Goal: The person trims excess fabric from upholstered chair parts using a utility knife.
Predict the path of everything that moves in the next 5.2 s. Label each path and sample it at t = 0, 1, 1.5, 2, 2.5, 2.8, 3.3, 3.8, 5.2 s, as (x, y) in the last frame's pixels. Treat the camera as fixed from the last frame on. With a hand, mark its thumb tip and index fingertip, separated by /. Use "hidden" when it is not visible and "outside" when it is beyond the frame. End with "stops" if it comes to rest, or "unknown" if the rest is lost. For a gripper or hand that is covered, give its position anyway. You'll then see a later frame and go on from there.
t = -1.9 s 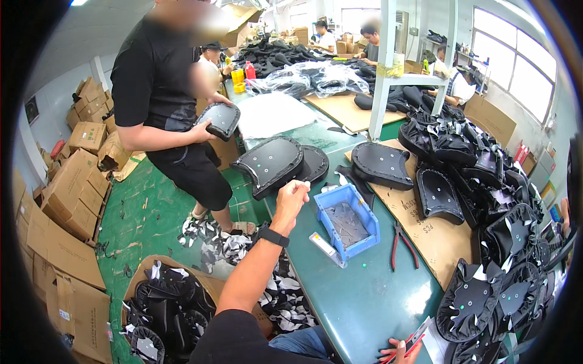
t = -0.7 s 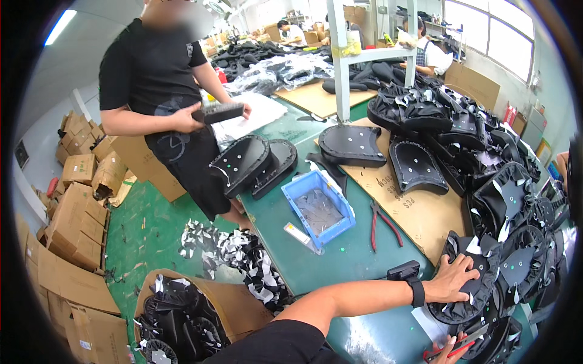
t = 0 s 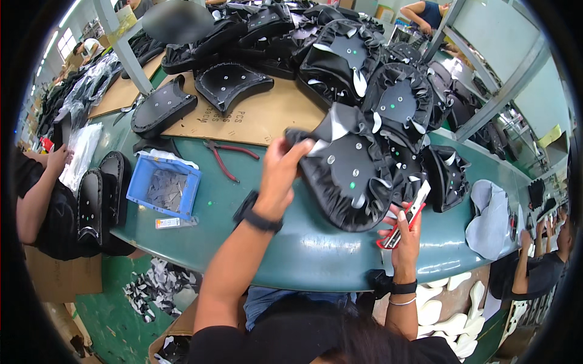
red utility knife: (405, 218) (316, 228) (352, 255) (353, 249) (353, 250) (352, 249) (350, 259) (343, 243) (346, 272)
black upholstered chair pad: (346, 170) (293, 263) (289, 262) (286, 259) (286, 265) (282, 266) (280, 270) (276, 246) (283, 258)
left hand: (309, 145)/(300, 141) (286, 259)/(291, 240) (298, 256)/(295, 251) (298, 266)/(292, 260) (295, 274)/(284, 262) (314, 259)/(297, 254) (319, 256)/(302, 250) (261, 230)/(246, 237) (292, 219)/(274, 226)
right hand: (400, 212)/(403, 201) (334, 240)/(302, 222) (367, 270)/(344, 245) (364, 263)/(342, 240) (364, 262)/(341, 243) (362, 265)/(337, 242) (359, 276)/(348, 247) (355, 255)/(342, 230) (353, 283)/(345, 256)

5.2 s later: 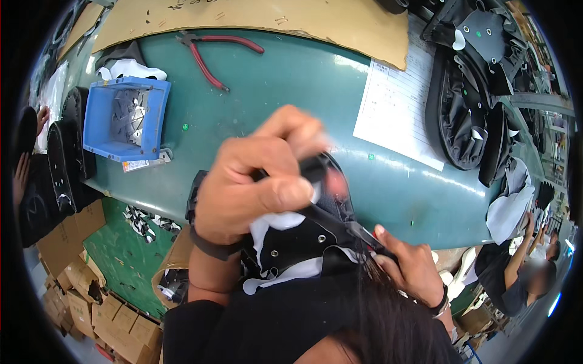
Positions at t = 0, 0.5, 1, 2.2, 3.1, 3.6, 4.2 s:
red utility knife: (373, 242) (376, 244) (374, 211) (380, 226) (360, 235) (378, 204) (362, 215)
black upholstered chair pad: (296, 227) (289, 216) (277, 208) (281, 195) (258, 184) (286, 220) (282, 216)
black and white fabric strip: hidden hidden hidden (341, 221) (309, 206) (280, 208) hidden
left hand: (325, 196)/(289, 202) (329, 199)/(304, 210) (352, 201)/(326, 204) (360, 143)/(344, 155) (310, 216)/(282, 219) (265, 197)/(239, 198) (333, 195)/(307, 176)
right hand: (377, 256)/(378, 222) (376, 256)/(377, 223) (375, 230)/(376, 194) (367, 225)/(366, 196) (367, 252)/(360, 217) (385, 225)/(382, 189) (361, 235)/(370, 197)

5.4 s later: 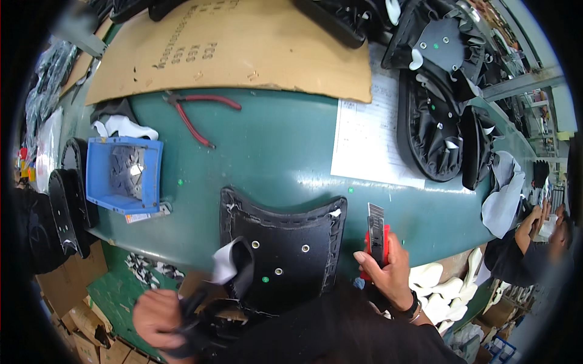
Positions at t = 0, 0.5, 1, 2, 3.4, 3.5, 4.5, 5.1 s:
red utility knife: (376, 241) (382, 228) (394, 232) (480, 192) (337, 227) (341, 224) (370, 265) (367, 253)
black upholstered chair pad: (281, 253) (286, 261) (59, 76) hidden hidden hidden hidden hidden
black upholstered chair pad: (477, 146) (477, 146) (477, 146) (472, 145) (289, 243) (286, 242) (300, 223) (295, 258)
left hand: (188, 336)/(186, 323) (263, 279)/(249, 247) (151, 170)/(184, 157) (401, 141)/(386, 140) (303, 261)/(309, 243) (303, 260)/(310, 241) (271, 240)/(240, 247) (316, 225)/(290, 231)
right hand: (354, 256)/(368, 242) (359, 244)/(368, 221) (386, 232)/(396, 209) (478, 180)/(479, 174) (360, 240)/(331, 216) (361, 237)/(316, 222) (383, 284)/(371, 255) (370, 272)/(371, 237)

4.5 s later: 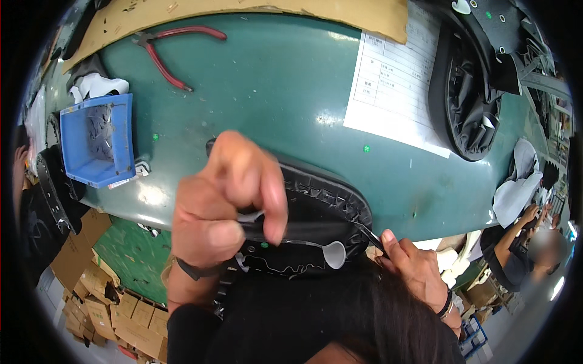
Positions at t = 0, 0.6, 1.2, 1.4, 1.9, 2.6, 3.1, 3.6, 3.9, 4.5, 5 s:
red utility knife: (375, 241) (374, 228) (371, 212) (361, 173) (359, 215) (362, 217) (375, 229) (352, 227) (348, 186) (354, 244) (351, 214)
black upholstered chair pad: (291, 223) (280, 287) (270, 239) (257, 256) (250, 236) (237, 233) (248, 251) (262, 228) (250, 231) (265, 210) (239, 202)
left hand: (250, 239)/(213, 237) (316, 209)/(281, 214) (240, 197)/(221, 205) (240, 210)/(232, 227) (203, 184)/(183, 199) (302, 221)/(283, 230) (303, 236)/(287, 253) (293, 172)/(258, 187) (306, 185)/(284, 194) (244, 174)/(202, 190) (319, 214)/(291, 213)
right hand: (386, 262)/(378, 232) (374, 248)/(382, 212) (379, 233)/(375, 200) (381, 194)/(363, 159) (355, 232)/(359, 192) (375, 234)/(364, 200) (374, 240)/(374, 210) (347, 240)/(360, 208) (351, 208)/(357, 169) (361, 258)/(348, 225) (364, 232)/(351, 201)

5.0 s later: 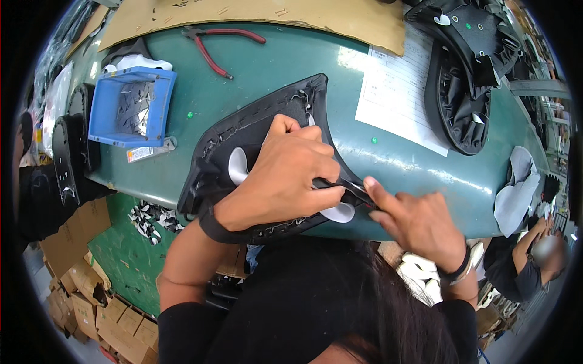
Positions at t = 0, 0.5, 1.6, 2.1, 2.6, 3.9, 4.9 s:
red utility knife: (364, 197) (376, 175) (436, 152) (489, 134) (472, 155) (388, 169) (385, 196)
black upholstered chair pad: (269, 164) (288, 173) (283, 107) outside outside hidden hidden
black upholstered chair pad: (469, 32) (469, 32) (469, 32) (475, 33) (489, 48) (295, 176) (304, 183)
left hand: (338, 188)/(313, 183) (257, 154)/(235, 153) (188, 103)/(208, 104) (443, 22)/(414, 35) (460, 12)/(432, 14) (313, 193)/(321, 166) (317, 136)/(297, 149)
right hand: (376, 217)/(365, 183) (384, 199)/(384, 159) (423, 154)/(428, 140) (491, 118)/(493, 112) (485, 141)/(485, 130) (405, 188)/(367, 160) (392, 225)/(390, 182)

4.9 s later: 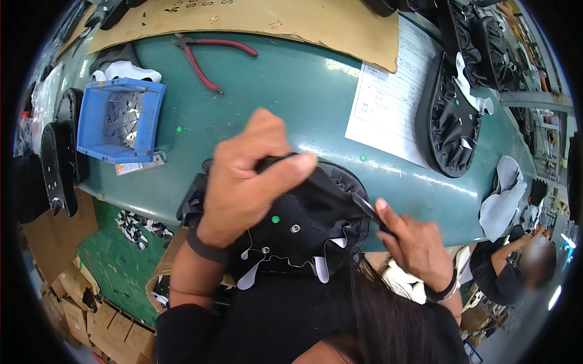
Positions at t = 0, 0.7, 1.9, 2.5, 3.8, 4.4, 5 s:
red utility knife: (372, 214) (381, 242) (367, 226) (352, 197) (368, 211) (363, 204) (345, 209)
black upholstered chair pad: (296, 218) (320, 214) (297, 212) (279, 203) (288, 194) (277, 185) (286, 202)
left hand: (308, 167)/(288, 178) (327, 183)/(296, 193) (318, 152)/(300, 167) (302, 123)/(280, 141) (342, 172)/(318, 172) (339, 173)/(314, 180) (276, 131)/(268, 149)
right hand: (377, 240)/(376, 201) (376, 263)/(389, 227) (363, 243)/(374, 206) (352, 221)/(358, 182) (367, 232)/(375, 197) (360, 222)/(372, 185) (347, 222)/(355, 185)

